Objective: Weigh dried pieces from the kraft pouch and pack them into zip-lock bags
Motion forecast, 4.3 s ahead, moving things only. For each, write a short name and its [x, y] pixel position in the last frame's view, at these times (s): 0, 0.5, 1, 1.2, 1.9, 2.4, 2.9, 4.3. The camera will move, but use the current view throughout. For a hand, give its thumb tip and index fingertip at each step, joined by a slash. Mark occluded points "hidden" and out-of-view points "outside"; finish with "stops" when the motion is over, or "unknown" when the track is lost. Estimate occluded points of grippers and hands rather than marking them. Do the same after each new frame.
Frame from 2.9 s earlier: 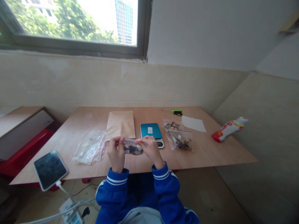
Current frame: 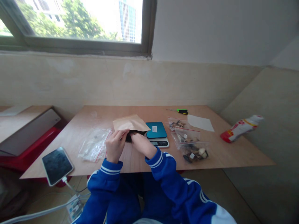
kraft paper pouch: [130, 126] [133, 126] [133, 124] [132, 124] [132, 123] [133, 120] [132, 121] [132, 127]
bunch of dried pieces: hidden hidden hidden [133, 136] [141, 130] [150, 147] [149, 152] [156, 128]
left hand: [127, 133]/[129, 131] [134, 136]/[136, 133] [131, 131]/[132, 129] [130, 130]/[131, 128] [130, 126]/[131, 125] [132, 122]/[133, 121] [130, 123]/[130, 122] [135, 138]/[136, 135]

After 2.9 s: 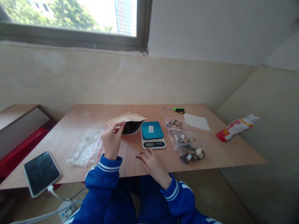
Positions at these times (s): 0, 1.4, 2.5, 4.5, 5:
kraft paper pouch: [126, 122] [127, 129] [127, 124] stops
bunch of dried pieces: [145, 154] [152, 133] stops
left hand: [124, 125]/[125, 123] [130, 140]/[131, 137] [120, 123]/[121, 122] [130, 131]/[131, 129] [124, 128]/[125, 127]

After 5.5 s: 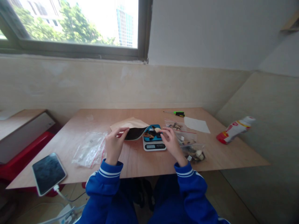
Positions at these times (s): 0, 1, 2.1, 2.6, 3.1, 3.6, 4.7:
kraft paper pouch: [129, 127] [129, 134] [128, 128] [124, 127] [123, 125] [120, 122] [123, 126]
left hand: [128, 130]/[129, 129] [126, 149]/[128, 145] [123, 132]/[123, 130] [121, 132]/[121, 131] [120, 130]/[120, 129] [120, 132]/[121, 132] [102, 150]/[100, 150]

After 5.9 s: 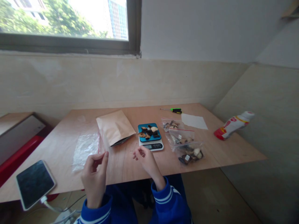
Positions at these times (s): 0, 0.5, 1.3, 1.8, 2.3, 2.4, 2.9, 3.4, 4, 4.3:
clear zip-lock bag: [105, 148] [102, 134] [104, 125] [105, 129] [104, 128] [105, 128] [108, 132] [112, 140] [122, 144] [123, 145]
left hand: [108, 155]/[105, 157] [105, 142]/[109, 138] [108, 132]/[109, 130] [111, 136]/[111, 134] [109, 135]/[109, 133] [109, 134]/[109, 133] [113, 139]/[113, 138] [116, 144]/[116, 143] [122, 155]/[117, 142] [129, 159]/[127, 148]
right hand: [133, 148]/[132, 154] [121, 149]/[115, 140] [117, 140]/[113, 141] unknown

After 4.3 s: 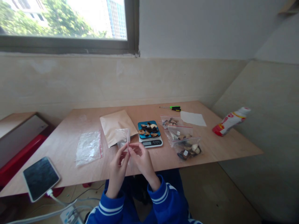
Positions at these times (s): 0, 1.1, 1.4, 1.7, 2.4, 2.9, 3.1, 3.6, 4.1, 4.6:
kraft paper pouch: [118, 126] [118, 126] [118, 126] [117, 124] [115, 126] [115, 127] [114, 126] [112, 127] [112, 126] [117, 128]
clear zip-lock bag: [123, 141] [104, 157] [105, 155] [105, 152] [95, 152] [95, 153] [95, 150] [93, 148] [94, 149] [106, 158]
left hand: [129, 154]/[128, 144] [112, 142]/[108, 139] [118, 142]/[113, 135] [113, 139]/[113, 137] [104, 138]/[102, 137] [104, 139]/[102, 138] [102, 136]/[100, 136] [99, 135]/[98, 134] [99, 135]/[97, 134] [110, 142]/[109, 142]
right hand: [129, 148]/[128, 146] [148, 134]/[148, 132] [153, 132]/[150, 132] [156, 132]/[153, 132] [117, 140]/[115, 138] [121, 141]/[118, 138] [120, 139]/[117, 136] [136, 132]/[135, 129] [147, 134]/[143, 128] [126, 173]/[118, 175]

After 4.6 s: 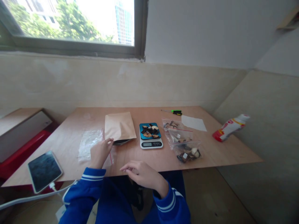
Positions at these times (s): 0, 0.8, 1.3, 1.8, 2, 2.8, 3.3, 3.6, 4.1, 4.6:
clear zip-lock bag: [107, 156] [136, 149] [139, 151] [133, 134] [135, 137] [135, 138] [134, 138] [135, 140] [136, 139] [138, 137]
bunch of dried pieces: [150, 131] [150, 131] [150, 131] [150, 131] [150, 129] [150, 129] [149, 128] [149, 129] [151, 127] [141, 129]
left hand: [113, 141]/[112, 140] [135, 152]/[133, 144] [135, 150]/[135, 145] [128, 135]/[128, 132] [128, 137]/[128, 133] [130, 138]/[129, 135] [127, 138]/[126, 135] [127, 139]/[126, 135] [128, 138]/[127, 136] [133, 136]/[133, 133]
right hand: [128, 170]/[120, 172] [135, 150]/[139, 146] [143, 146]/[145, 143] [151, 135]/[149, 131] [150, 136]/[147, 132] [156, 128]/[155, 126] [151, 127]/[148, 122] [149, 132]/[149, 124] [153, 127]/[151, 124] [141, 130]/[140, 132]

